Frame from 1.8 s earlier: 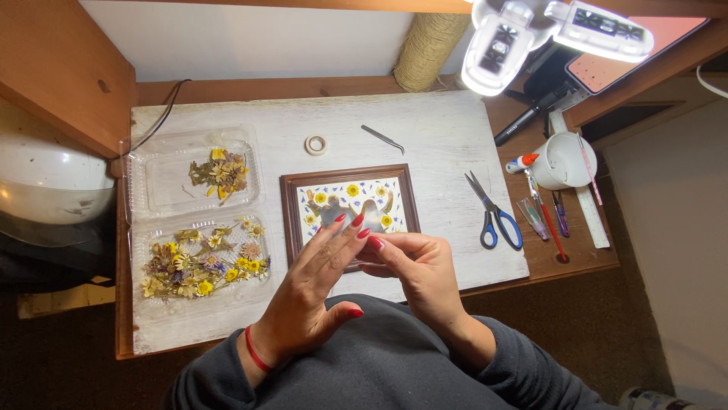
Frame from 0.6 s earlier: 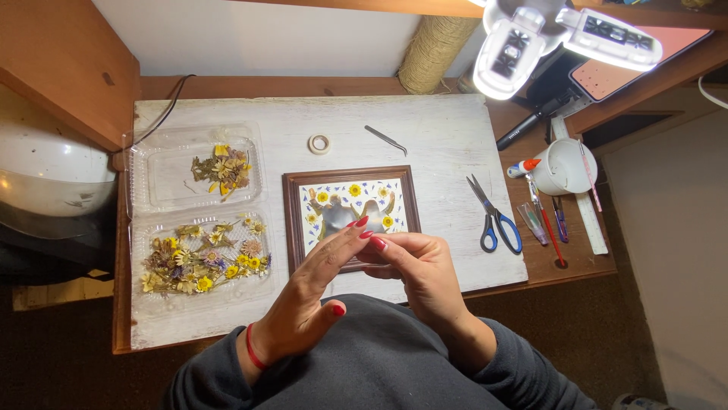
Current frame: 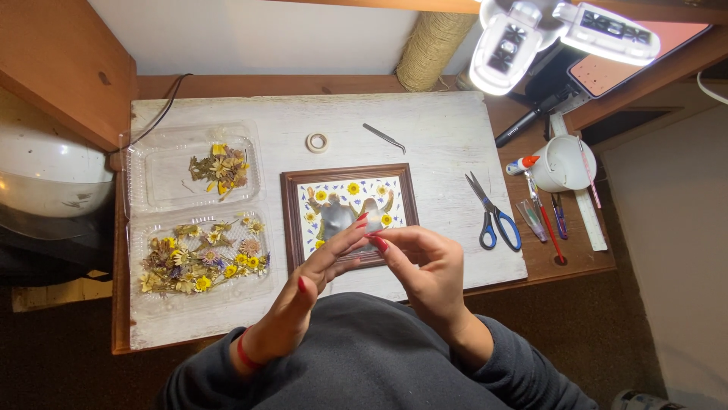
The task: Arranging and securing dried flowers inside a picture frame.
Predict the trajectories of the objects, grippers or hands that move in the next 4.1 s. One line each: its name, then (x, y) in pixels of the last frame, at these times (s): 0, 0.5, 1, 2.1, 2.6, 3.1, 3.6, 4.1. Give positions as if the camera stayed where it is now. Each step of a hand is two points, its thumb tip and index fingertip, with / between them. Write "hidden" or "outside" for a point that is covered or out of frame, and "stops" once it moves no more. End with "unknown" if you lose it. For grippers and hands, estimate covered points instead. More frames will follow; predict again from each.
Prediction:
curved metal tweezers: (384, 137) (384, 137) (384, 137) (384, 137) (357, 127) (335, 109) (264, 157) (246, 174)
left hand: (302, 277)/(361, 229) (286, 265)/(380, 233) (308, 283)/(381, 232) (284, 252)/(293, 208) (310, 270)/(293, 221) (315, 268)/(299, 222) stops
right hand: (386, 246)/(377, 235) (389, 240)/(393, 231) (389, 240)/(391, 236) (463, 187)/(453, 181) (390, 140)/(396, 128) (382, 130)/(386, 125) (308, 188)/(306, 188) (293, 195)/(294, 194)

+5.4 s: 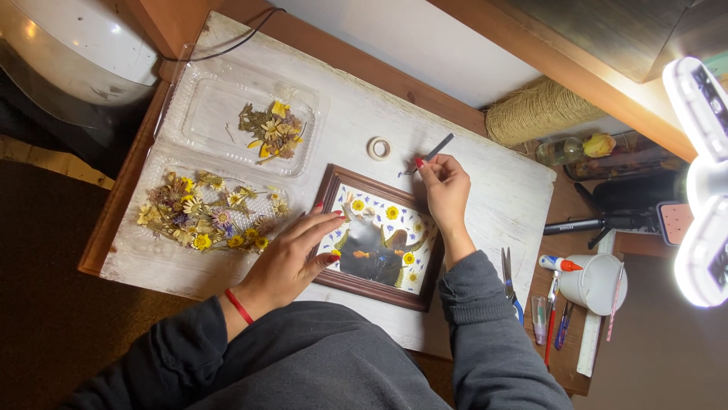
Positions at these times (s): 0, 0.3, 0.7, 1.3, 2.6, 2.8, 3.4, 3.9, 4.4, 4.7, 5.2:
curved metal tweezers: (429, 156) (428, 189) (415, 220) (407, 224) (356, 185) (353, 185) stops
left hand: (335, 260)/(342, 219) (288, 217)/(341, 206) (292, 224)/(351, 210) (299, 229)/(351, 213) (331, 255)/(331, 222) (335, 255)/(334, 222) (338, 255)/(334, 222) stops
right hand: (422, 164)/(425, 165) (415, 192)/(415, 195) (394, 212)/(391, 212) (390, 213)/(386, 213) (356, 193)/(362, 194) (352, 193)/(356, 196) stops

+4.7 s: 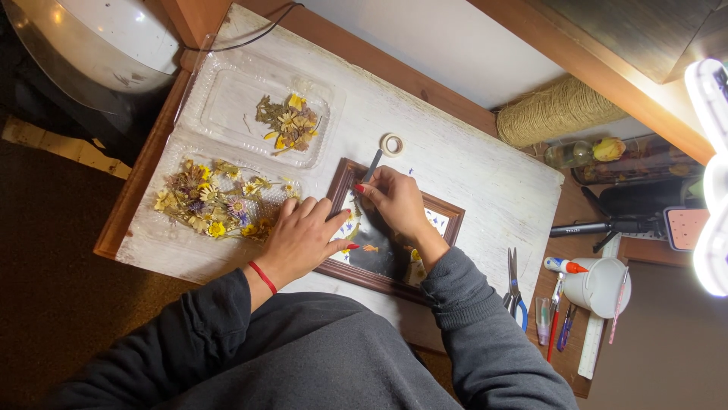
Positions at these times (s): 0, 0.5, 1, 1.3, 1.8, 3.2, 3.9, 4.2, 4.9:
curved metal tweezers: (370, 173) (371, 174) (370, 174) (370, 174) (370, 174) (368, 177) (445, 156) (439, 157) (435, 158)
right hand: (363, 187)/(367, 190) (362, 187)/(368, 191) (362, 188)/(368, 191) (362, 188)/(368, 192) (362, 189)/(367, 192) (364, 188)/(369, 189) (435, 162)/(437, 168) (427, 162)/(431, 168) (425, 162)/(429, 171)

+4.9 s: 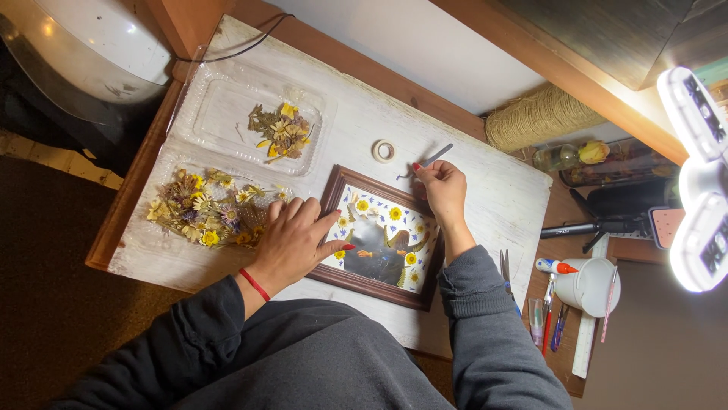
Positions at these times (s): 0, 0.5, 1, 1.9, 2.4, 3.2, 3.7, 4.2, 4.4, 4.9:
curved metal tweezers: (428, 162) (427, 162) (427, 162) (428, 158) (426, 160) (374, 183) (369, 183) stops
left hand: (348, 248)/(337, 214) (348, 245)/(334, 214) (391, 206)/(390, 177) (395, 206)/(391, 182) (398, 208)/(394, 181) (320, 228)/(325, 212) (331, 236)/(336, 215) (333, 236)/(338, 216) (335, 238)/(338, 216) (338, 240)/(338, 216)
right hand: (418, 166)/(422, 175) (416, 167)/(421, 176) (419, 167)/(424, 176) (418, 167)/(423, 172) (415, 168)/(420, 173) (364, 195)/(367, 198) (360, 196)/(363, 197) stops

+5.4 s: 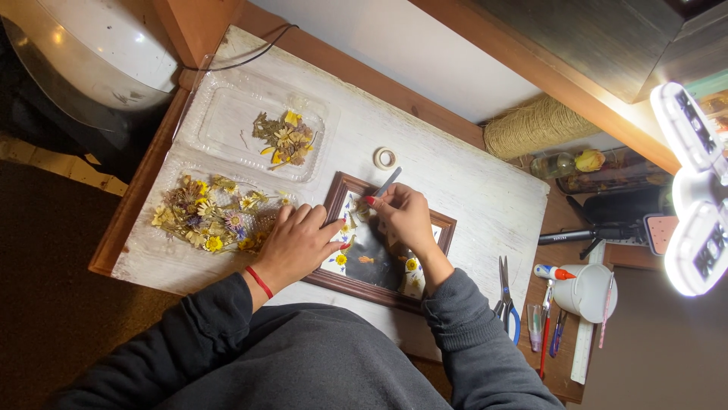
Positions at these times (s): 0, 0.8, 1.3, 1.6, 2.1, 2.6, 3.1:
curved metal tweezers: (381, 190) (394, 190) (409, 185) (455, 162) (445, 164) stops
small roll of white tape: (386, 158) (386, 158) (386, 158) (386, 158) (386, 158) (392, 158) (334, 294)
left hand: (343, 246)/(341, 223) (345, 245)/(342, 216) (345, 246)/(343, 221) (344, 214)/(342, 193) (336, 174)/(334, 171) (332, 196)/(335, 184) (339, 317)/(354, 282)
right hand: (373, 201)/(378, 204) (386, 201)/(391, 205) (401, 192)/(406, 196) (448, 165)/(446, 174) (446, 165)/(450, 169) (399, 173)/(402, 161) (355, 319)/(355, 301)

